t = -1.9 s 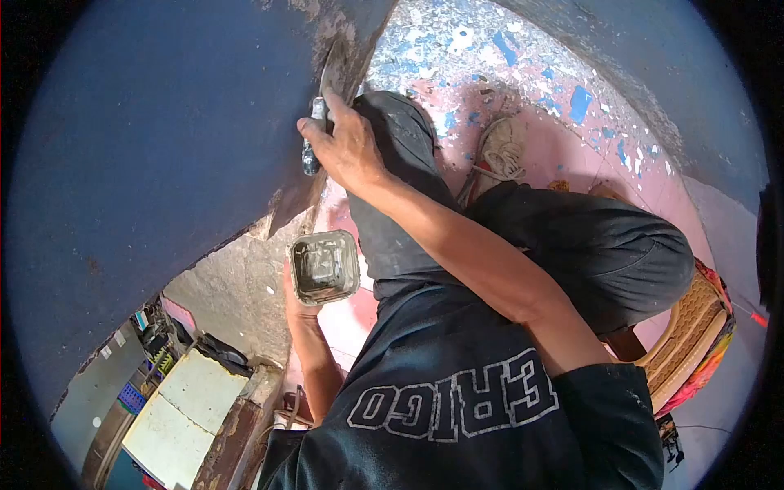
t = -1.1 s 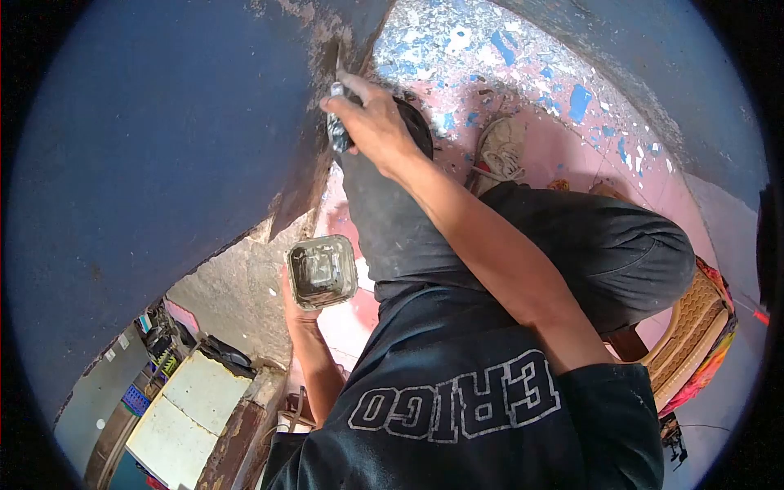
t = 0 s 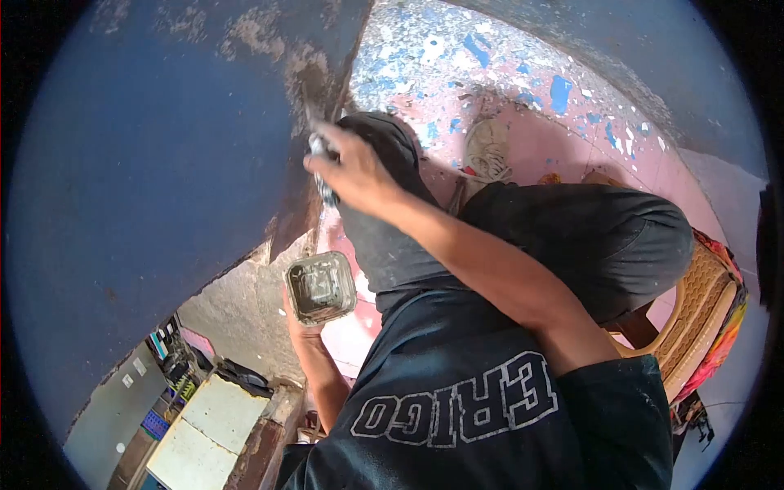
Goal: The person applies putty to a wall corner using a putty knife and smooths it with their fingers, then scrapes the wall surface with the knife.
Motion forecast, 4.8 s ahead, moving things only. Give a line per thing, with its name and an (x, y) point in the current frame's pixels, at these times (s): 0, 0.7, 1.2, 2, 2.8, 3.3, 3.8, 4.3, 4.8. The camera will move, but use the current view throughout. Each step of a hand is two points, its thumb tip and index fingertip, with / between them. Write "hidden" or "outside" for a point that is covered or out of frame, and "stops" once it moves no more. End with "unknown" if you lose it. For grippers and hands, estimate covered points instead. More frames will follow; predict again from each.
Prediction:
square plastic putty container: (321, 287) (323, 284) (323, 283) (324, 285) (321, 283) (343, 186) (390, 172) (371, 158) (395, 162)
metal putty knife: (317, 143) (317, 158) (313, 157) (312, 153) (305, 152) (422, 173) (492, 200) (565, 162) (485, 202)
left hand: (287, 278)/(306, 264) (292, 275)/(309, 263) (287, 274)/(311, 259) (296, 276)/(311, 263) (290, 272)/(309, 258) (298, 179)/(338, 160) (338, 154)/(385, 140) (322, 145)/(364, 126) (345, 142)/(387, 127)
right hand: (311, 161)/(318, 119) (308, 175)/(324, 127) (302, 173)/(322, 118) (311, 177)/(320, 134) (300, 174)/(309, 133) (481, 215)/(444, 170) (549, 241)/(507, 204) (590, 218)/(570, 185) (523, 223)/(505, 244)

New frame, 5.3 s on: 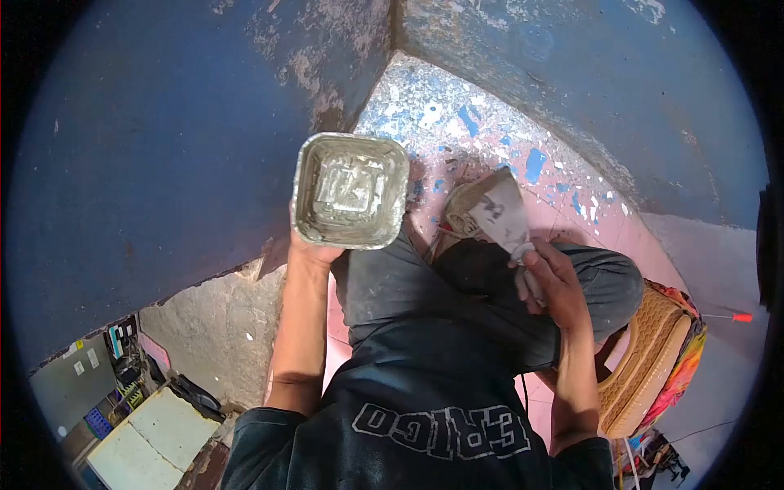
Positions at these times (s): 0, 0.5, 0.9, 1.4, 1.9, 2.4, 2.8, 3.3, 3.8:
square plastic putty container: (350, 191) (375, 194) (379, 195) (383, 200) (384, 208) (369, 210) (366, 217) (370, 213) (373, 185)
metal putty knife: (508, 227) (501, 228) (489, 228) (444, 252) (447, 231) (448, 145) (424, 74) (419, 60) (421, 54)
left hand: (305, 176)/(339, 161) (329, 165)/(366, 163) (333, 162)/(371, 163) (339, 158)/(384, 164) (343, 166)/(380, 173) (332, 178)/(364, 182) (330, 185)/(363, 194) (332, 182)/(368, 190) (345, 153)/(376, 171)
right hand: (527, 250)/(514, 268) (522, 256)/(522, 236) (516, 262)/(508, 251) (487, 278)/(475, 256) (494, 264)/(475, 235) (484, 184)/(475, 159) (443, 90)/(444, 77) (436, 76)/(437, 65) (436, 68)/(439, 61)

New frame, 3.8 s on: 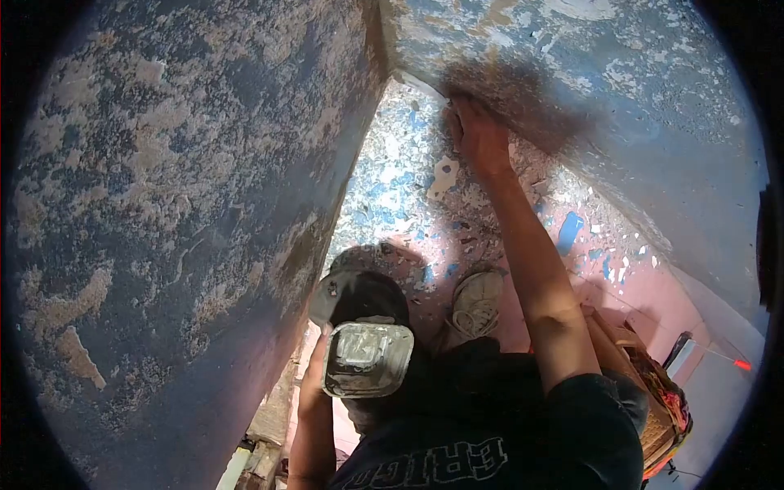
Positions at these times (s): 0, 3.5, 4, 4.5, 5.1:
square plastic putty container: (368, 359) hidden hidden (361, 351) (372, 334)
metal putty knife: (428, 89) (431, 103) (432, 102) (505, 150) (470, 344)
right hand: (451, 114)/(456, 99) (443, 134)/(452, 117) (449, 132)/(458, 118) (512, 182)/(521, 176) (488, 404)/(494, 393)

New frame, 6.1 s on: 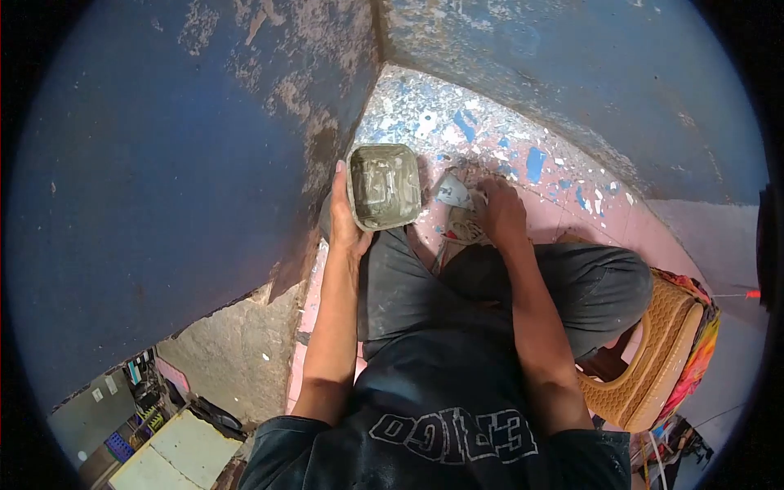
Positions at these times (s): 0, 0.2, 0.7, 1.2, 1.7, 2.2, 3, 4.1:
square plastic putty container: (385, 186) (393, 185) (387, 178) (357, 224) stops
metal putty knife: (461, 195) (464, 197) (471, 203) (479, 209) stops
left hand: (339, 164)/(371, 158) (352, 158)/(385, 160) (350, 153)/(379, 161) (315, 196)/(344, 200) (319, 192)/(354, 195) stops
right hand: (476, 201)/(486, 190) (446, 193)/(439, 170) (440, 194)/(428, 183) (393, 90)/(396, 73) (381, 79)/(390, 67) (375, 80)/(386, 64) (381, 79)/(388, 61) (383, 62)/(392, 66)

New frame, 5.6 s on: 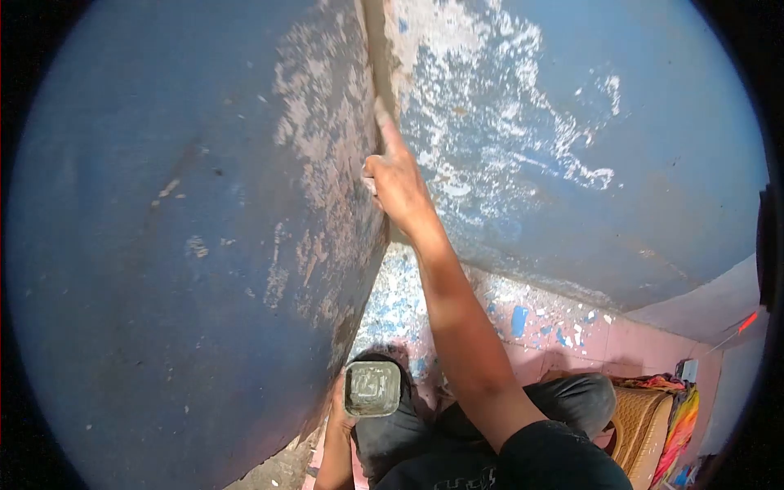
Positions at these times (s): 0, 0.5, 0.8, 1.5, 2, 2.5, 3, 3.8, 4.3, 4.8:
square plastic putty container: (372, 388) (372, 388) (373, 386) hidden hidden hidden hidden hidden (367, 393) (345, 416)
right hand: (371, 165)/(390, 106) (397, 123)/(390, 51) (411, 84)/(390, 11) unknown

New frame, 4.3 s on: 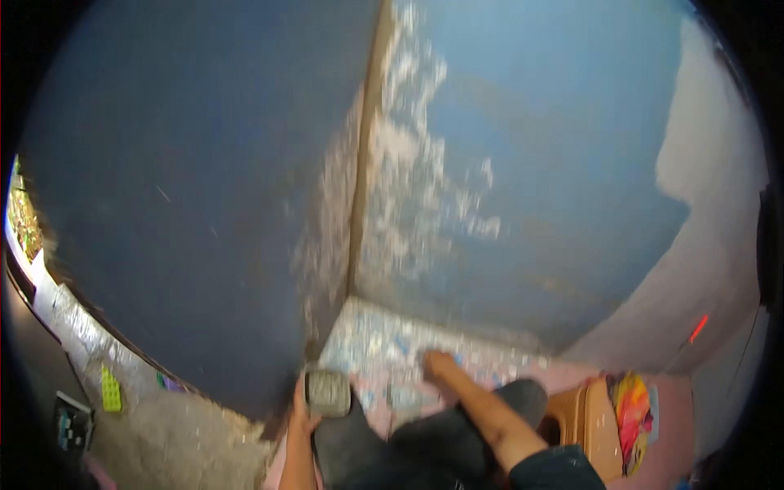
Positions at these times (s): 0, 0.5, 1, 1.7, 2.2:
square plastic putty container: (327, 393) (308, 409) (298, 436) (270, 484) (293, 487)
metal putty knife: (412, 398) (409, 393) (383, 347) (343, 304) (339, 338)
left hand: (299, 376)/(318, 373) (280, 397)/(301, 391) (268, 416)/(288, 416) (250, 474)/(264, 470) (269, 477)/(287, 474)
right hand: (428, 373)/(424, 364) (423, 399)/(423, 392) (383, 364)/(387, 362) (344, 308)/(342, 304) (343, 338)/(338, 339)

